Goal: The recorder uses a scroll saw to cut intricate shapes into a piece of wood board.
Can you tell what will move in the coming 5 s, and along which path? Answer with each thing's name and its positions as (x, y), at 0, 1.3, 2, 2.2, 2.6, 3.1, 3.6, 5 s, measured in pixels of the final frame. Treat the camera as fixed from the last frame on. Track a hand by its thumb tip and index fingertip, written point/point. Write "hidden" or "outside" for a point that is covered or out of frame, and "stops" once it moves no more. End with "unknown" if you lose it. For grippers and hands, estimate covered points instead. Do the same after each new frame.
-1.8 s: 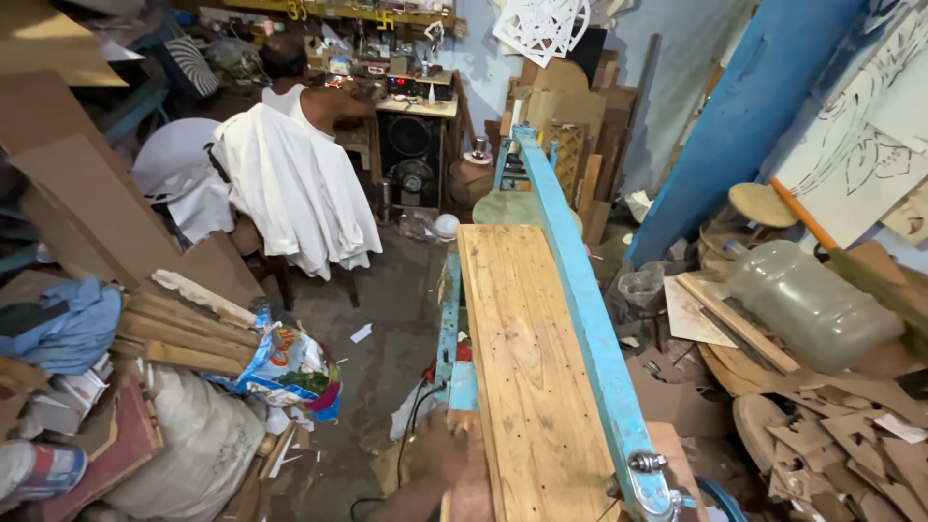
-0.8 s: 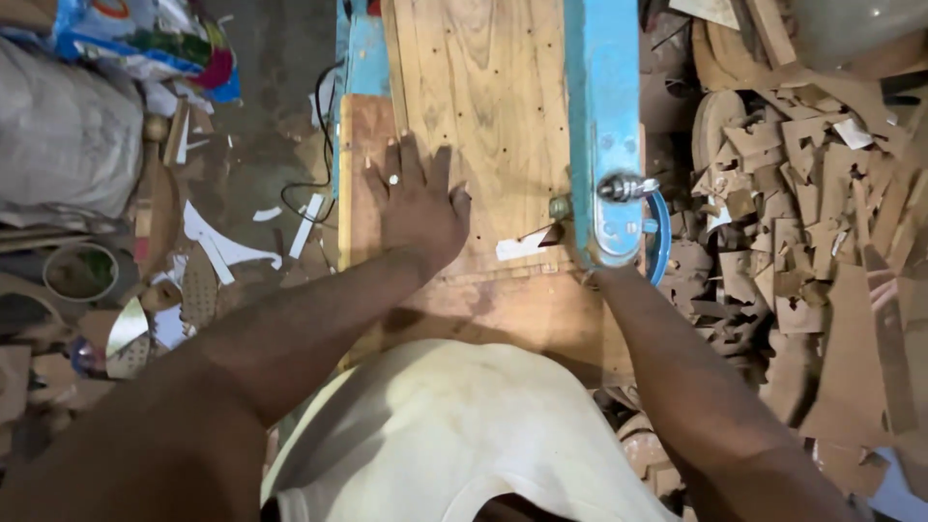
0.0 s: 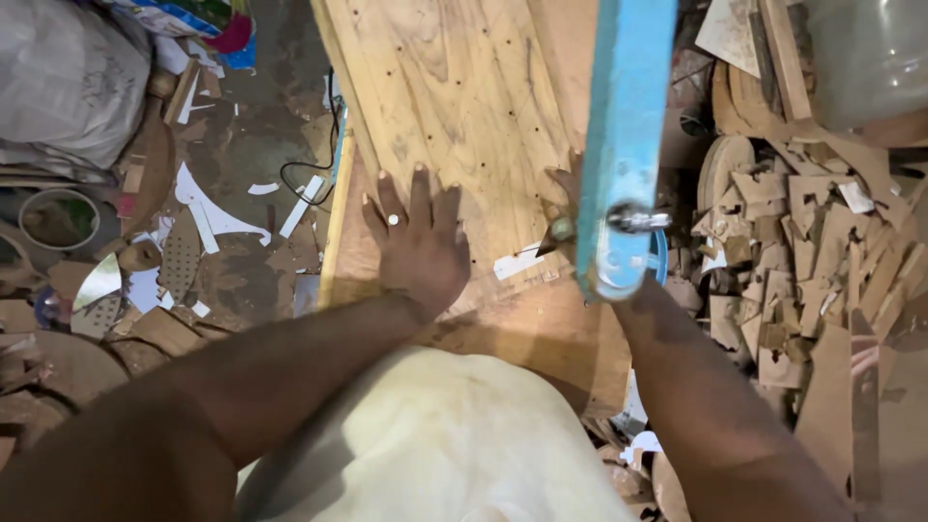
long wooden board with drilled holes: (452, 101) (452, 125) (454, 127) (453, 125) (452, 116) (475, 102) (547, 97) (659, 142)
left hand: (461, 235)/(450, 187) (467, 235)/(456, 196) (468, 233)/(454, 195) (468, 231)/(456, 195) (469, 231)/(457, 193) (475, 227)/(467, 182) (495, 210)/(502, 166) (534, 189)/(558, 160)
right hand: (615, 196)/(587, 182) (563, 202)/(566, 158) (554, 205)/(551, 164) (553, 206)/(552, 165) (550, 207)/(554, 162) (552, 210)/(562, 166) (574, 240)/(590, 203) (555, 278)/(572, 278)

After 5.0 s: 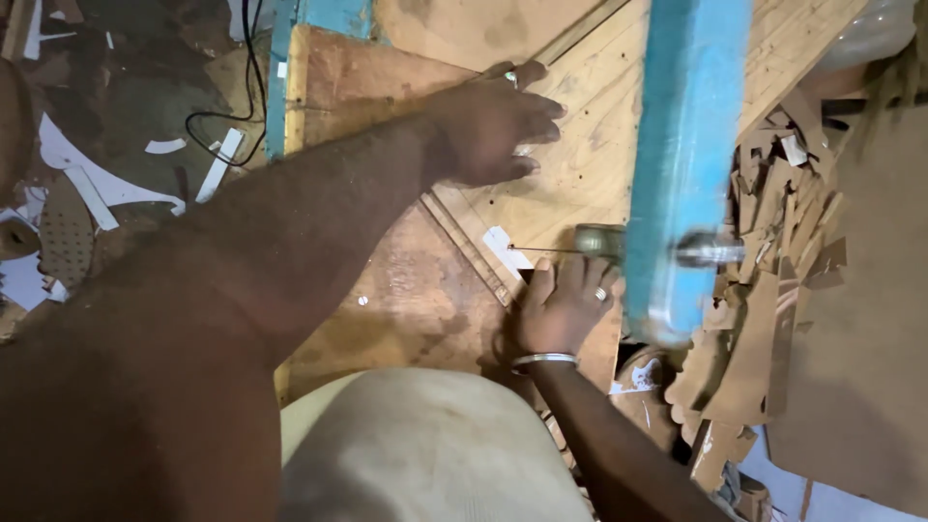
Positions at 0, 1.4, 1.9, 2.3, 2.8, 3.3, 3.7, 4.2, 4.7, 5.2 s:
long wooden board with drilled holes: (660, 109) (690, 107) (689, 191) (679, 244) (639, 347) (605, 391) (585, 383) (577, 387) (569, 397) (556, 402)
left hand: (527, 167)/(553, 132) (516, 166)/(508, 116) (539, 167)/(542, 128) (550, 168)/(565, 134) (571, 188)/(586, 175) (613, 215)/(627, 165) (592, 187)/(611, 153) (471, 252)/(479, 197) (475, 235)/(474, 188) (478, 225)/(475, 182)
right hand: (548, 265)/(562, 261) (708, 169)/(691, 177) (699, 248)/(687, 259) (689, 311)/(675, 312) (622, 418)/(602, 411) unknown

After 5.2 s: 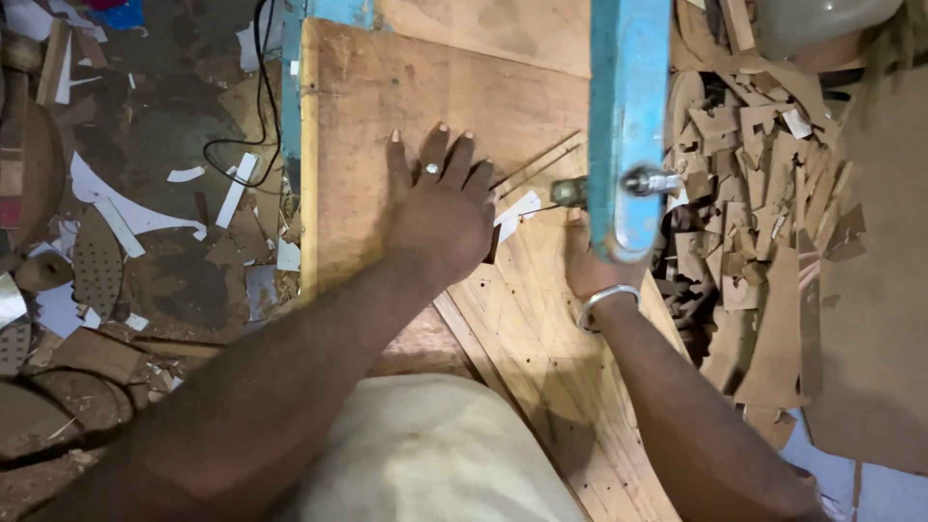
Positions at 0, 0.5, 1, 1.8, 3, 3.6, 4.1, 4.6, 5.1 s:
long wooden board with drilled holes: (580, 374) (582, 367) (581, 363) (586, 357) (592, 344) (591, 341) stops
right hand: (575, 215)/(594, 208) (578, 219)/(593, 219) (577, 214)/(596, 207) (570, 219)/(605, 188) (570, 210)/(595, 165) (572, 200)/(602, 160) (573, 200)/(603, 158) (573, 198)/(605, 154) (570, 194)/(602, 149)

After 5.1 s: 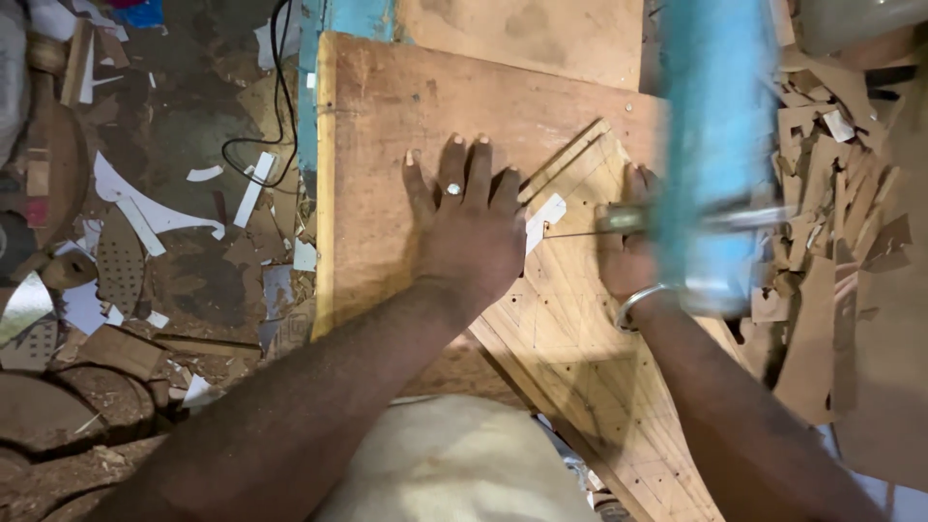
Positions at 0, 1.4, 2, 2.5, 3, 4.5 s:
long wooden board with drilled holes: (616, 368) (635, 357) (634, 363) stops
right hand: (599, 212)/(635, 165) (673, 199)/(646, 173) (697, 202)/(646, 169) (668, 194)/(637, 173) (601, 199)/(634, 150) (610, 196)/(639, 148)

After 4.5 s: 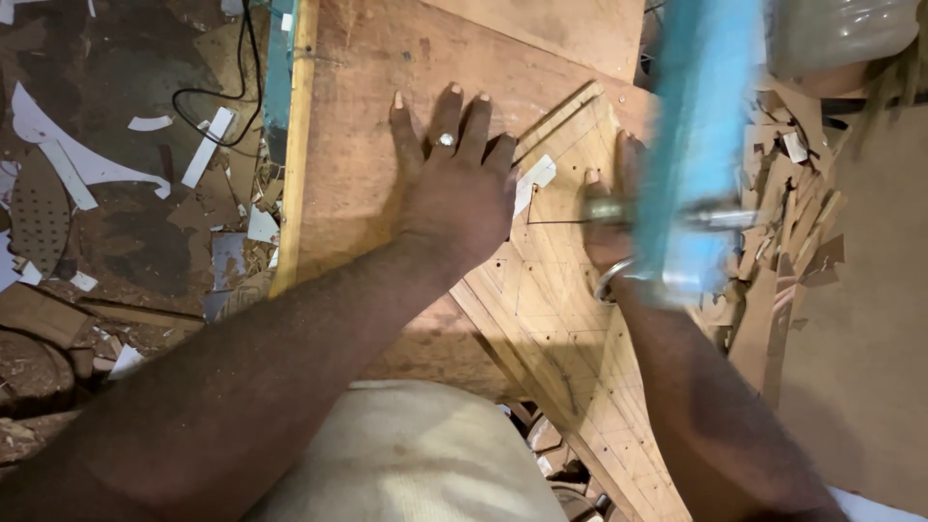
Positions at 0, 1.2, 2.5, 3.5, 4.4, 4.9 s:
long wooden board with drilled holes: (600, 345) (600, 337) (604, 334) (604, 340) (597, 355) (575, 378)
left hand: (507, 175)/(498, 136) (506, 164)/(493, 131) (507, 156)/(493, 126) (506, 165)/(498, 117) (519, 163)/(512, 115) (532, 165)/(531, 126)
right hand: (595, 182)/(628, 136) (592, 171)/(629, 130) (593, 167)/(634, 122) (593, 162)/(625, 112) (605, 176)/(628, 144) (596, 218)/(619, 215)

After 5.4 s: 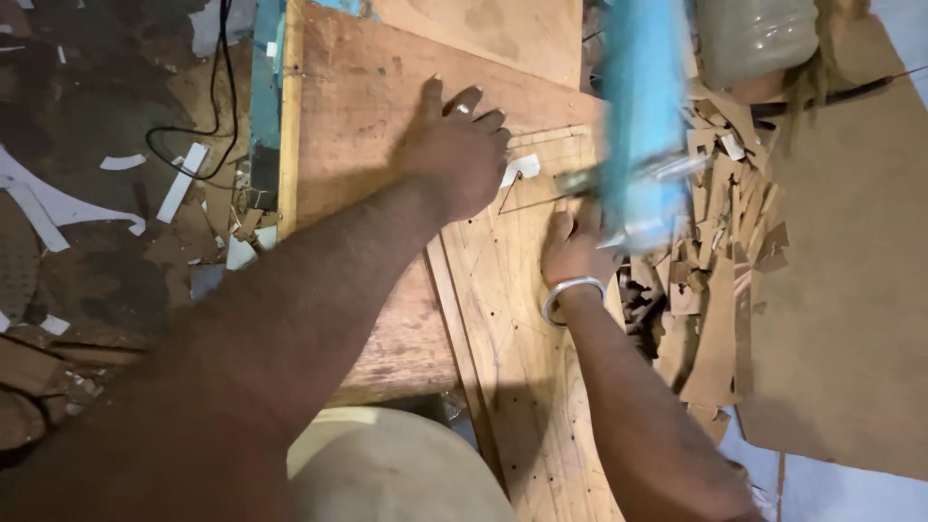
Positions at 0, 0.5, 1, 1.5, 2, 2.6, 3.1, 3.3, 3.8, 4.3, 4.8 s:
long wooden board with drilled holes: (544, 362) (540, 354) (529, 343) (501, 359) (416, 383) (395, 373) (391, 368) (390, 359) (385, 355) (380, 351) (362, 349)
left hand: (498, 160)/(498, 135) (500, 163)/(496, 139) (498, 163)/(501, 133) (505, 173)/(516, 148) (528, 193)/(541, 186) (534, 196)/(543, 194) (535, 198)/(546, 198) (536, 195)/(547, 195) (532, 192)/(546, 193) (532, 195)/(549, 192) (536, 199)/(544, 198)
right hand: (559, 215)/(590, 200) (565, 199)/(579, 182) (563, 221)/(568, 215) (565, 235)/(586, 211) (537, 291)/(564, 298) (515, 310)/(562, 308) (515, 309)/(563, 311) (513, 306)/(562, 309) (511, 302)/(560, 307) (509, 303)/(556, 312) (500, 312)/(545, 331)

